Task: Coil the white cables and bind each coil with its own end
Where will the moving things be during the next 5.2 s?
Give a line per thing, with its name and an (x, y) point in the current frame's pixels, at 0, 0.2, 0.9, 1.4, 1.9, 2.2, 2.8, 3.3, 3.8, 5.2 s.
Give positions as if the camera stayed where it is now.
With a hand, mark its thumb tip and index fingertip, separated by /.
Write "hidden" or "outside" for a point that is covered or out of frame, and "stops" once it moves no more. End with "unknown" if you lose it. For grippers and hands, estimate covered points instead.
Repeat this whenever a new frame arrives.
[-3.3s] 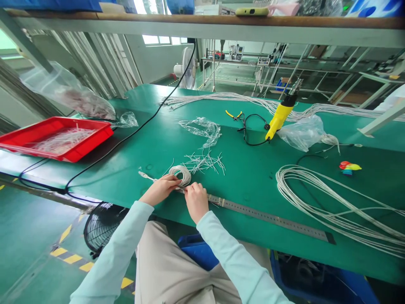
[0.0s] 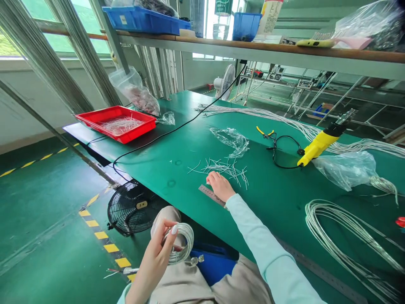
small white cable coil with connectors: (183, 240) (181, 242) (189, 241) (202, 240) (204, 239) (202, 240) (200, 246) (201, 250) (201, 255) (206, 247)
white twist tie: hidden (210, 177) (213, 231) (208, 224) (204, 219) (202, 220) (202, 224) (202, 228) (205, 233) (219, 238)
right hand: (206, 183)/(207, 182) (208, 180)/(208, 177) (229, 228)/(228, 230) (202, 261)/(202, 264) (206, 248)/(202, 252) (214, 248)/(202, 248) (204, 247)/(197, 236) (209, 246)/(199, 254) (211, 244)/(208, 246) (216, 239)/(211, 237)

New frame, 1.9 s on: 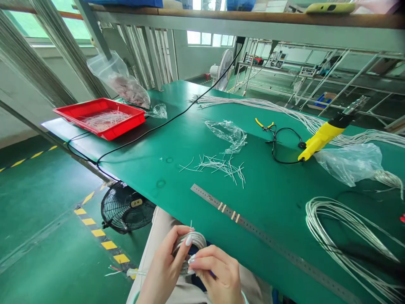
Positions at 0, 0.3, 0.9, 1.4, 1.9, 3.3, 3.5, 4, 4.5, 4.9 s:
small white cable coil with connectors: (191, 252) (189, 252) (188, 258) (187, 265) (187, 271) (194, 260) (194, 260) (195, 265) (201, 262) (197, 260)
white twist tie: (191, 230) (190, 229) (190, 234) (189, 238) (193, 244) (209, 248) (210, 248) (208, 260) (214, 260) (210, 251)
left hand: (189, 235)/(192, 237) (188, 235)/(191, 236) (192, 249)/(193, 248) (189, 247)/(192, 249) (192, 251)/(194, 252) (208, 259)/(205, 255) (209, 257)/(205, 260) (208, 263)/(204, 264) (212, 265)/(211, 246) (209, 257)/(210, 254)
right hand: (193, 266)/(187, 271) (203, 261)/(188, 263) (193, 259)/(186, 246) (197, 261)/(185, 270) (199, 257)/(196, 260) (206, 251)/(200, 247) (207, 251)/(202, 249) (208, 250)/(204, 249) (216, 253)/(217, 256) (210, 261)/(208, 239)

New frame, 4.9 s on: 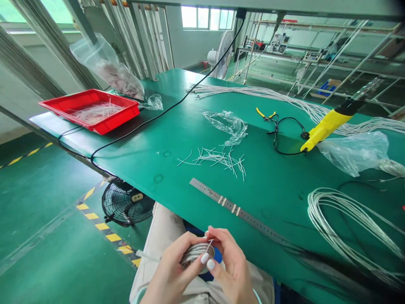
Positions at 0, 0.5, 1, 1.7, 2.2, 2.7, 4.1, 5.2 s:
small white cable coil with connectors: (196, 256) (195, 260) (199, 267) (200, 272) (199, 274) (198, 272) (192, 286) (200, 293)
white twist tie: (209, 247) (210, 251) (210, 262) (211, 270) (212, 273) (212, 260) (202, 271) hidden
left hand: (209, 252)/(210, 248) (209, 256)/(210, 255) (212, 270)/(211, 260) (210, 280)/(213, 263) (214, 283)/(213, 264) (212, 270)/(212, 260) (203, 277)/(204, 276) (193, 294)/(206, 289)
right hand: (209, 256)/(208, 234) (208, 250)/(207, 248) (216, 259)/(210, 267) (217, 262)/(214, 267) (219, 266)/(215, 274) (218, 257)/(212, 258) (213, 263)/(205, 267) (219, 283)/(219, 297)

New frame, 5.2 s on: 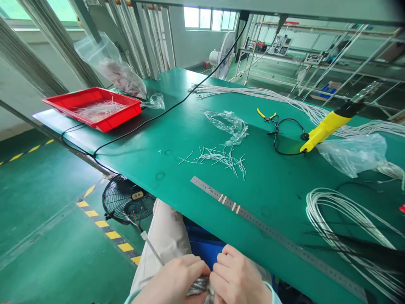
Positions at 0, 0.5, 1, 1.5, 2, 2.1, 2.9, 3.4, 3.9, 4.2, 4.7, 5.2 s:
small white cable coil with connectors: (200, 287) (191, 261) (198, 285) (195, 286) (190, 266) (189, 274) (191, 277) (185, 290) (190, 282) (191, 257) (198, 281) (200, 283)
white twist tie: hidden hidden hidden hidden (199, 263) (198, 269) hidden hidden hidden hidden (214, 274) (215, 283)
left hand: (193, 288)/(206, 283) (204, 267)/(210, 258) (194, 283)/(200, 278) (202, 284)/(203, 279) (198, 269)/(201, 258) (198, 274)/(200, 267) (201, 281)/(202, 271) (188, 300)/(207, 244) (202, 285)/(211, 243) (208, 270)/(221, 240) (213, 289)/(211, 239) (215, 297)/(213, 245)
right hand: (219, 277)/(219, 291) (213, 257)/(206, 269) (210, 274)/(210, 277) (210, 273)/(210, 291) (204, 271)/(203, 263) (203, 275)/(201, 263) (207, 267)/(207, 287) (201, 300)/(202, 287) unknown

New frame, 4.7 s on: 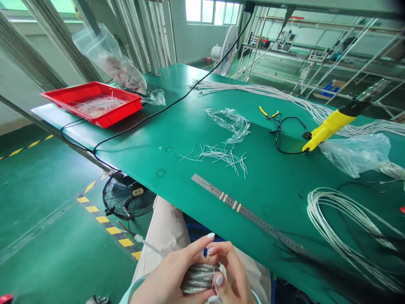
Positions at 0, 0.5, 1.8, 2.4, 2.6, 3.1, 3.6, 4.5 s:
small white cable coil with connectors: (198, 279) (200, 280) (200, 161) (198, 166) (197, 166) (213, 153) (214, 179) (200, 167)
white twist tie: (215, 272) (216, 281) hidden hidden hidden hidden hidden hidden
left hand: (213, 287)/(212, 237) (215, 294)/(214, 243) (209, 153)/(206, 155) (204, 156)/(202, 158) (204, 156)/(202, 158) (215, 138)/(221, 145) (221, 172)/(223, 169) (198, 167)/(192, 177)
right hand: (215, 277)/(208, 256) (214, 260)/(216, 260) (230, 208)/(225, 201) (243, 199)/(234, 192) (249, 202)/(239, 193) (225, 229)/(216, 218) (228, 194)/(219, 192) (229, 200)/(221, 196)

